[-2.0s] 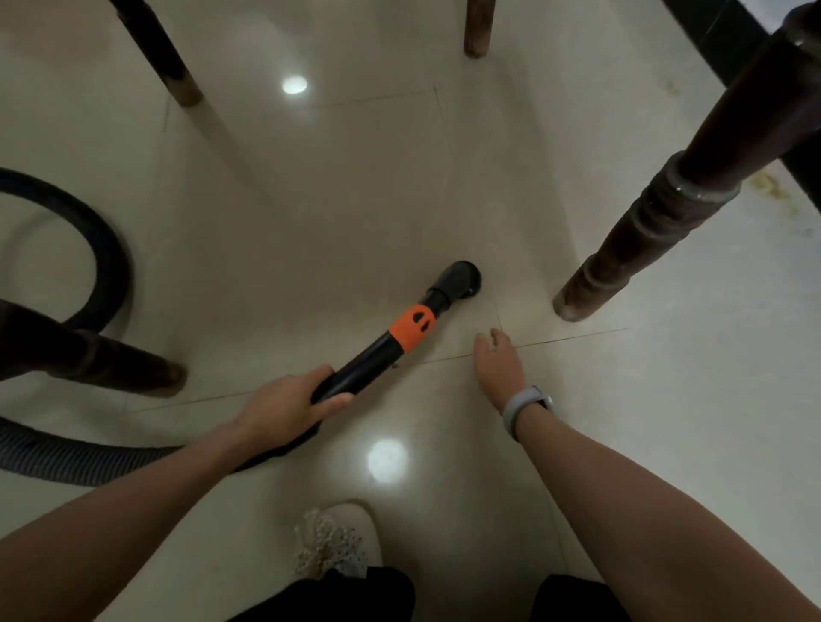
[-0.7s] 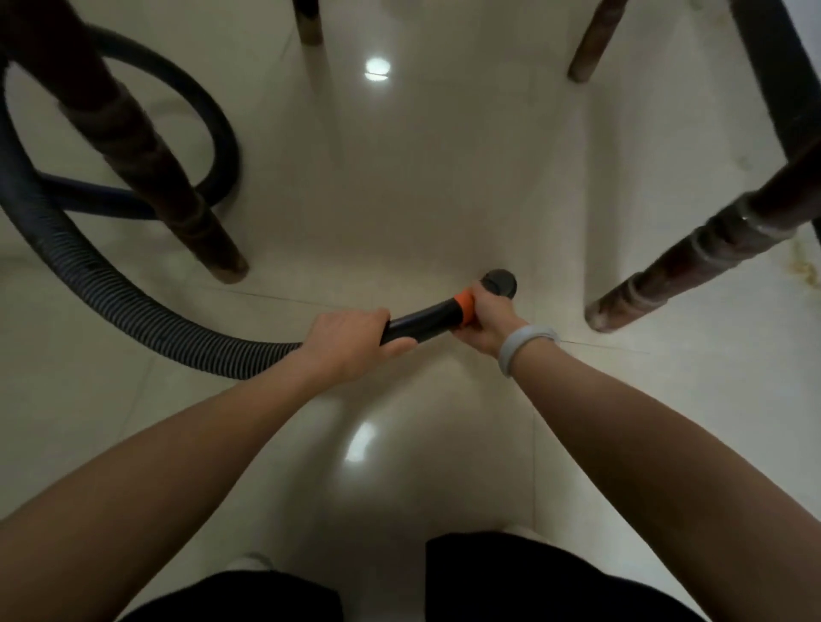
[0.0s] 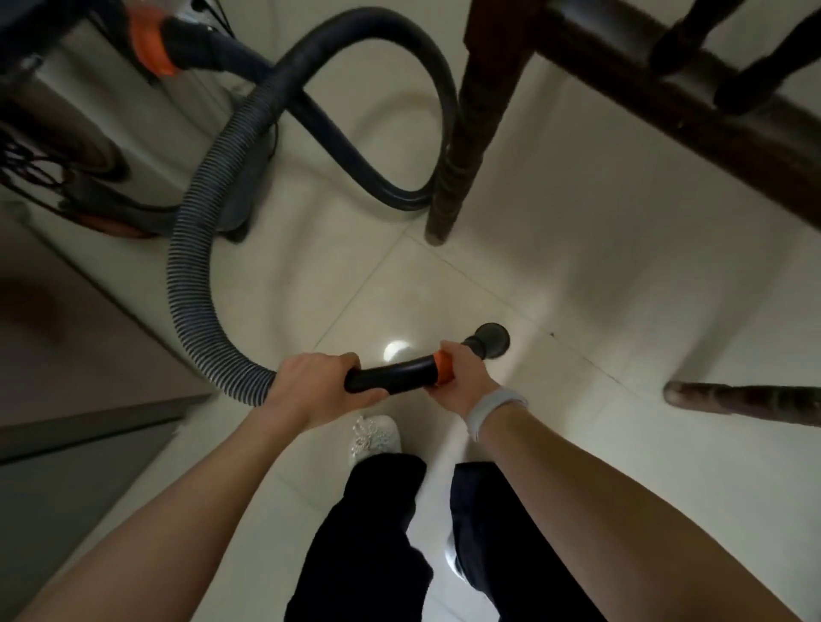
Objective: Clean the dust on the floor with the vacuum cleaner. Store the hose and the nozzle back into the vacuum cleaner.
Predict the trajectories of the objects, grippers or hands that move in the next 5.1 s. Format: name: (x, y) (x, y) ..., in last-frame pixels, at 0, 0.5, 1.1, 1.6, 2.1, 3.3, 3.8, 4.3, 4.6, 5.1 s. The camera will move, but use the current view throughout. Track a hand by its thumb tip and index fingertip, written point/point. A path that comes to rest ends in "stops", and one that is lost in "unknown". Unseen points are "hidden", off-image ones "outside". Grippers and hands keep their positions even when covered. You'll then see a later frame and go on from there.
black vacuum hose with orange-collared brush nozzle: (391, 377) (136, 327) hidden hidden outside outside hidden hidden hidden hidden
left hand: (387, 383)/(355, 371) (73, 369)/(45, 364) unknown
right hand: (431, 346)/(435, 353) (262, 212)/(326, 247) unknown

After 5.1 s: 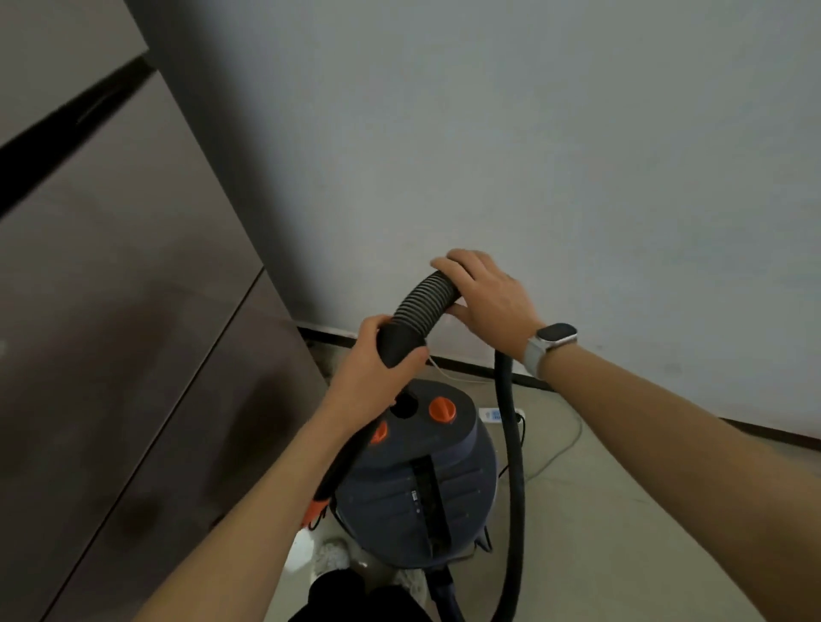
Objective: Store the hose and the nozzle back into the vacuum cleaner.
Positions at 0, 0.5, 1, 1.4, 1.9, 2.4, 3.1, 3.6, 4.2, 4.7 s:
black vacuum hose with orange-collared brush nozzle: (357, 442) (253, 568) outside (377, 610) outside (537, 529) (511, 519) (515, 494) (523, 520) (514, 482)
left hand: (424, 347)/(400, 316) (268, 472)/(243, 463) (263, 540)/(240, 510) (307, 559)/(318, 541) outside outside/(450, 609) outside/(417, 594) (440, 612)/(445, 561) outside/(444, 573) (419, 619)/(447, 567)
right hand: (450, 307)/(438, 267) (291, 547)/(299, 510) outside/(242, 615) outside/(361, 611) outside (539, 545)/(543, 524) (457, 579)/(492, 547) (473, 560)/(499, 523) (486, 562)/(485, 572) (490, 540)/(490, 538)

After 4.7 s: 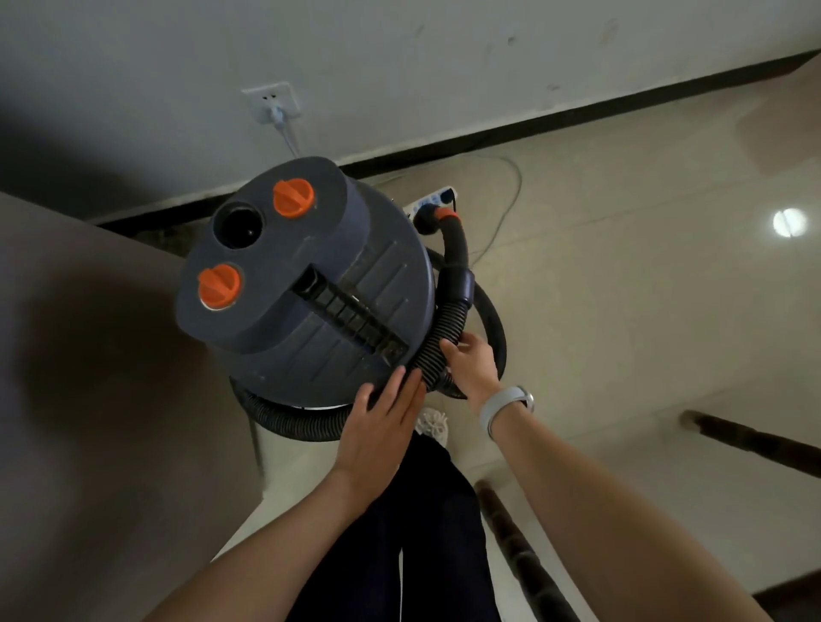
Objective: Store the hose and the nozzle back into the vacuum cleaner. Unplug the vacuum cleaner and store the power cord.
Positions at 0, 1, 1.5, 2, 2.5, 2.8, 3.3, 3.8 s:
black vacuum hose with orange-collared brush nozzle: (455, 260) (485, 270) stops
left hand: (394, 450)/(406, 387) (406, 409)/(420, 360) (423, 384)/(434, 334) (614, 23)/outside outside outside (498, 128)/(462, 125) (454, 184)/(447, 196)
right hand: (444, 337)/(446, 333) (432, 357)/(439, 345) (502, 349)/(506, 332) (763, 44)/(724, 42) outside outside (533, 91)/(508, 86) (456, 193)/(436, 187)

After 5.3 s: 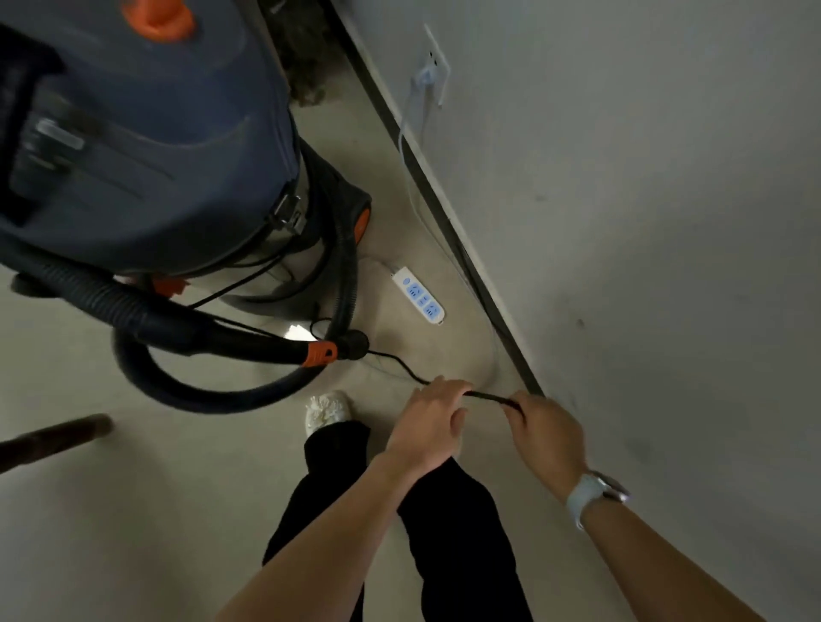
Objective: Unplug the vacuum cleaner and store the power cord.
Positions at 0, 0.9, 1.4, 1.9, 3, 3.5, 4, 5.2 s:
black power cord with plug: (417, 377) (346, 529) hidden outside hidden outside outside outside
left hand: (462, 403)/(470, 379) outside/(288, 569) outside outside unknown
right hand: (507, 404)/(511, 411) (461, 606)/outside unknown

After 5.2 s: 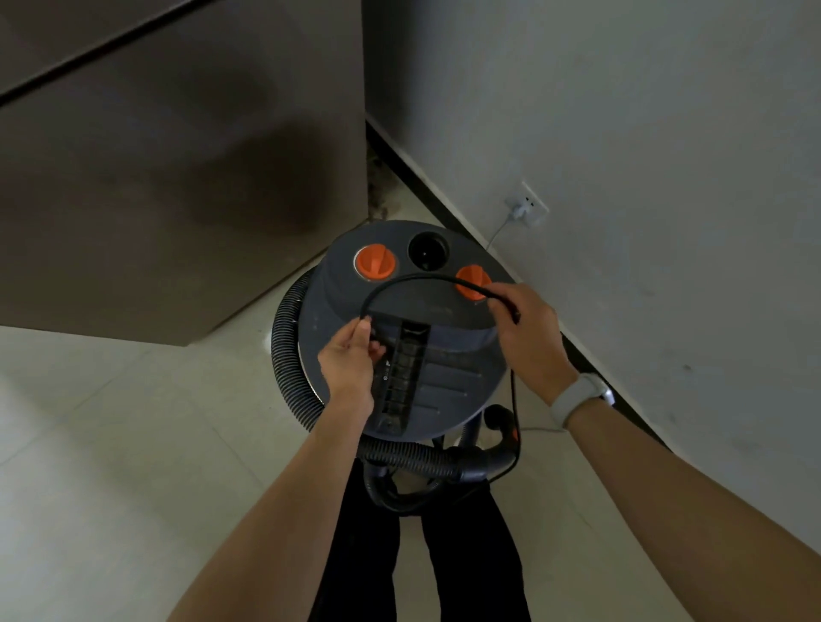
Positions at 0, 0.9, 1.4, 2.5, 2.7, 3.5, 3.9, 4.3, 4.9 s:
black vacuum hose with orange-collared brush nozzle: (488, 462) (488, 462) (488, 462) (488, 462) (488, 462) (488, 462) (455, 470) (414, 530) (309, 589)
gray canister vacuum cleaner with orange knobs: (407, 333) (407, 333) (407, 333) (407, 333) (407, 333) (413, 325) (400, 328) (351, 409) (235, 464)
black power cord with plug: (426, 276) (408, 338) (422, 355) (463, 374) (466, 379) (379, 389) (475, 507) (338, 514) (202, 589)
left hand: (363, 323)/(366, 318) (384, 353)/(385, 343) (359, 376)/(360, 382) (388, 372)/(375, 341) (420, 386)/(400, 345) (342, 401)/(320, 366) (334, 435)/(294, 404) (293, 510)/(244, 485) (114, 597)/(97, 583)
right hand: (493, 297)/(482, 283) (428, 331)/(427, 309) (455, 438)/(458, 423) (527, 347)/(517, 336) (513, 362)/(514, 330) (392, 347)/(425, 335) (369, 362)/(407, 342) (316, 472)/(347, 427) (165, 555)/(201, 499)

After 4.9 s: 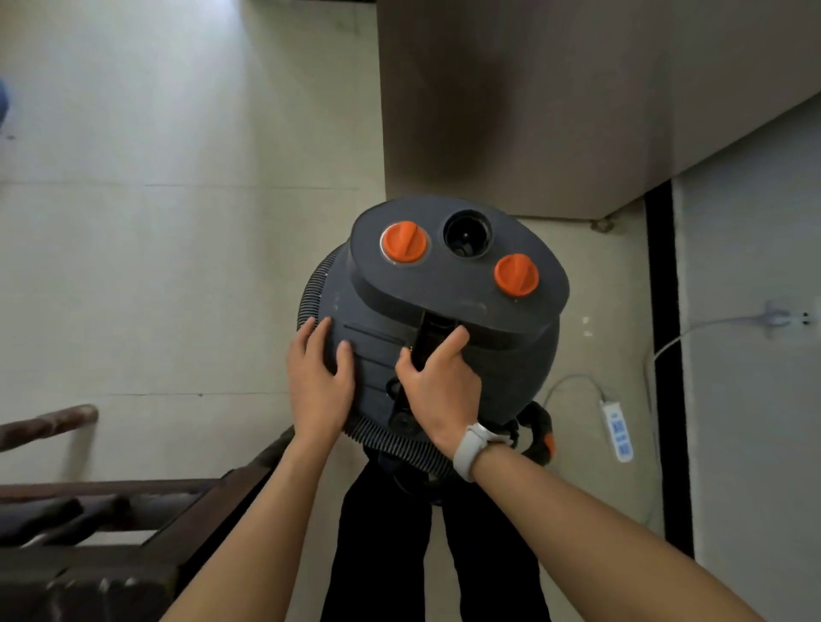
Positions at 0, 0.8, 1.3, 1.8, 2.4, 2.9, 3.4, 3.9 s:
black vacuum hose with orange-collared brush nozzle: (430, 459) (541, 484) (435, 422) (345, 316) (200, 166) outside outside outside
gray canister vacuum cleaner with orange knobs: (443, 321) (447, 316) (329, 291) (262, 238) (224, 99) outside outside outside
black power cord with plug: (395, 389) (498, 429) (394, 389) (347, 315) (250, 162) outside outside outside
left hand: (344, 339)/(327, 319) (468, 347)/(437, 335) (338, 312)/(306, 316) (266, 245)/(227, 240) (202, 68)/(161, 39) outside outside outside
right hand: (407, 341)/(450, 325) (527, 303)/(577, 294) (394, 268)/(448, 237) (318, 192)/(370, 155) (275, 72)/(312, 24) outside outside outside

